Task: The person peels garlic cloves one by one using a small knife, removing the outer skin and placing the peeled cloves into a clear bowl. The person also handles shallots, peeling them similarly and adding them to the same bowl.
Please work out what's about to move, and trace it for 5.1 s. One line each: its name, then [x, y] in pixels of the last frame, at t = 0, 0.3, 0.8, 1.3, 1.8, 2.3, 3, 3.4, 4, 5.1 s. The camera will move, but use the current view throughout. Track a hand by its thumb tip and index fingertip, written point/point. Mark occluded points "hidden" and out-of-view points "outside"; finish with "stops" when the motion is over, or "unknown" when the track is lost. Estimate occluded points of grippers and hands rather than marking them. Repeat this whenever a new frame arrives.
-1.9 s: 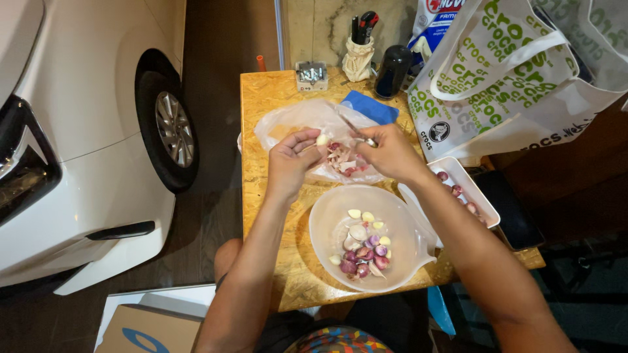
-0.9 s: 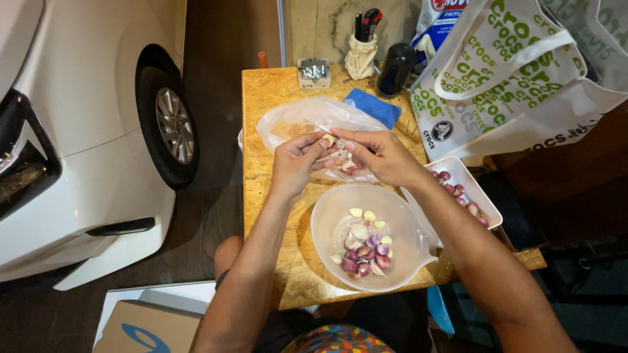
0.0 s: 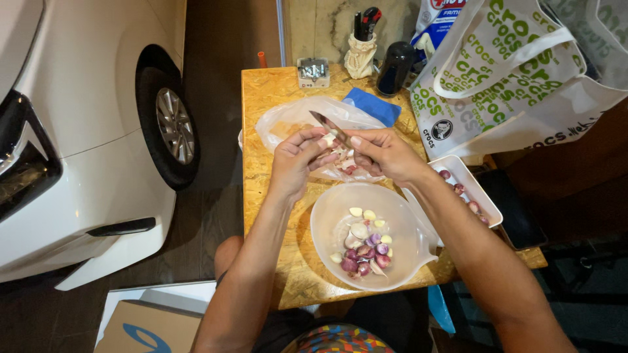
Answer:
small knife: [334, 129] [338, 125] [343, 118] [342, 113] [345, 119] [342, 126] [354, 131] [343, 130] [349, 113] [341, 128]
plump garlic clove: [329, 140] [326, 142] [322, 145] [318, 155] [308, 165] hidden hidden hidden hidden hidden
left hand: [322, 142]/[324, 133] [322, 148]/[321, 128] [315, 148]/[320, 130] [310, 144]/[326, 126] [316, 134]/[329, 129] [326, 144]/[334, 137] [321, 146]/[325, 135] [321, 142]/[330, 145] [335, 146]/[338, 139] [329, 146]/[328, 134]
right hand: [353, 140]/[336, 134] [358, 136]/[342, 132] [359, 129]/[345, 127] [358, 123]/[343, 122] [362, 128]/[346, 123] [361, 138]/[345, 131] [360, 145]/[357, 137] [351, 150]/[352, 134] [343, 142]/[343, 138] [356, 144]/[359, 139]

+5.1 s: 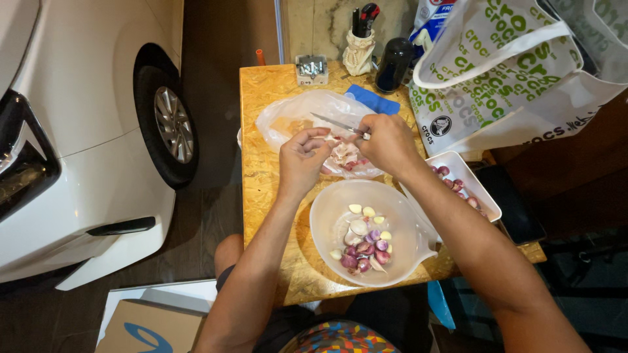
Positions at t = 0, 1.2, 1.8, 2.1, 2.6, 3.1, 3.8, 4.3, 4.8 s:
small knife: [341, 126] [334, 136] [338, 139] [325, 136] [340, 126] [339, 128] [345, 122] [335, 133] [333, 133]
left hand: [330, 143]/[329, 132] [327, 140]/[332, 146] [329, 143]/[336, 146] [325, 141]/[331, 145] [328, 137]/[337, 139] [325, 137]/[333, 135] [328, 143]/[326, 135] stops
right hand: [356, 141]/[359, 136] [353, 151]/[337, 127] [353, 150]/[337, 133] [346, 148]/[336, 131] [358, 135]/[342, 133] [357, 137]/[339, 135] [360, 141]/[353, 134] [351, 143]/[337, 126] [353, 142]/[334, 133]

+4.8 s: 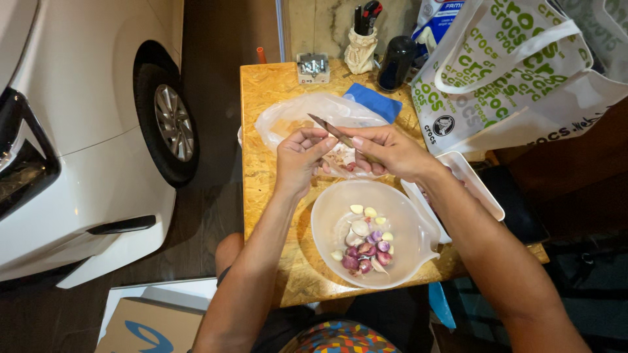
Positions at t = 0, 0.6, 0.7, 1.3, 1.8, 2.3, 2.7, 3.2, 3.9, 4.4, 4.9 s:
small knife: [336, 132] [337, 132] [338, 131] [341, 128] [335, 127] [349, 118] [356, 124] [347, 120] [320, 148] [379, 108] [375, 107]
plump garlic clove: hidden hidden hidden hidden hidden hidden hidden hidden [324, 159] [343, 140] [351, 149]
tiny garlic clove: [332, 136] [334, 138] [334, 137] [337, 137] [332, 133] [324, 134] [347, 153] [364, 222] stops
left hand: [330, 141]/[325, 135] [333, 143]/[326, 136] [333, 142]/[326, 134] [332, 141]/[328, 134] [330, 138]/[328, 132] [322, 135]/[327, 126] [344, 158]/[348, 148] [348, 163]/[350, 153] [273, 119]/[329, 115] [344, 154]/[342, 130] [348, 159]/[350, 143]
right hand: [356, 142]/[337, 133] [357, 141]/[339, 133] [359, 140]/[340, 133] [361, 136]/[343, 134] [353, 138]/[335, 131] [364, 127]/[358, 141] [363, 137]/[361, 129] [351, 140]/[358, 135] [325, 171]/[325, 154] [355, 142]/[349, 137] [359, 151]/[352, 150]

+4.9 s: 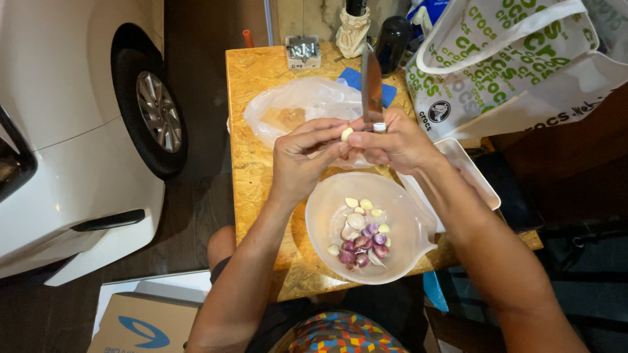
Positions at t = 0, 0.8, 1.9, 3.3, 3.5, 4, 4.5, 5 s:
small knife: [372, 90] [389, 154] [402, 158] [341, 124] [339, 124] [332, 126] [328, 121] [337, 112]
plump garlic clove: [346, 133] [367, 249] stops
small purple shallot: [381, 251] [381, 251] hidden [330, 124] stops
left hand: [343, 146]/[345, 129] [335, 204]/[334, 189] [390, 243]/[388, 234] [325, 128]/[335, 127] [325, 127]/[336, 129] [324, 127]/[334, 131] [326, 129]/[335, 132] [320, 124]/[333, 124]
right hand: [355, 137]/[348, 136] [387, 192]/[376, 169] [400, 179]/[388, 157] [350, 137]/[334, 115] [350, 139]/[332, 114] [352, 140]/[338, 113] [350, 136]/[337, 116] [357, 122]/[339, 118]

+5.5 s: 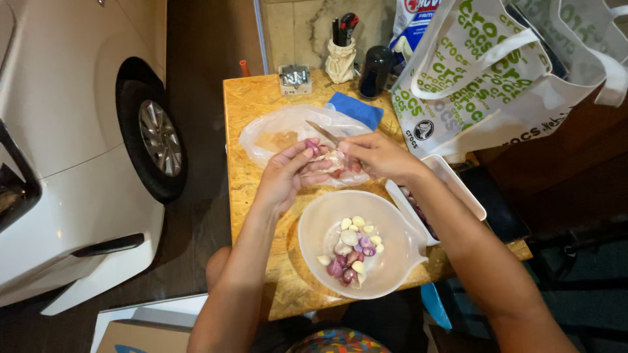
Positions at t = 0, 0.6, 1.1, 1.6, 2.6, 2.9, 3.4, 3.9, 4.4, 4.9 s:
small knife: [329, 135] [328, 124] [314, 147] [309, 144] [328, 129] [332, 133] [317, 149] [320, 153] stops
right hand: [347, 148]/[339, 155] [338, 141]/[336, 129] [331, 157]/[317, 140] [327, 156]/[317, 139] [343, 138]/[336, 150] [343, 148]/[343, 143] [326, 161]/[311, 138] [331, 159]/[314, 137] [334, 162]/[315, 142] [331, 157]/[314, 143]

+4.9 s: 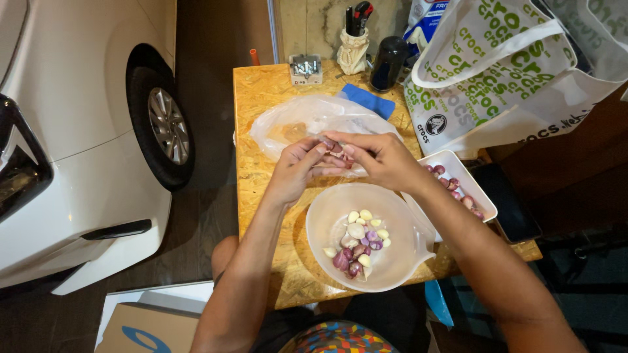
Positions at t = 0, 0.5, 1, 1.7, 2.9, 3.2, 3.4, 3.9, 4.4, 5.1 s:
small knife: [339, 146] [331, 129] [336, 125] [327, 132] [344, 127] [335, 132] [331, 131] [350, 124] [326, 138] [324, 133]
left hand: [322, 146]/[337, 145] [323, 143]/[335, 137] [318, 143]/[329, 134] [325, 142]/[326, 129] [310, 137]/[321, 132] [312, 139]/[319, 133] [312, 139]/[320, 132] [316, 141]/[323, 133] [315, 142]/[323, 138] [317, 141]/[323, 132]
right hand: [345, 151]/[328, 136] [352, 140]/[336, 132] [351, 138]/[336, 125] [344, 147]/[329, 133] [360, 144]/[361, 139] [348, 150]/[346, 123] [358, 145]/[337, 128] [355, 136]/[355, 130] [344, 149]/[327, 126] [344, 142]/[329, 134]

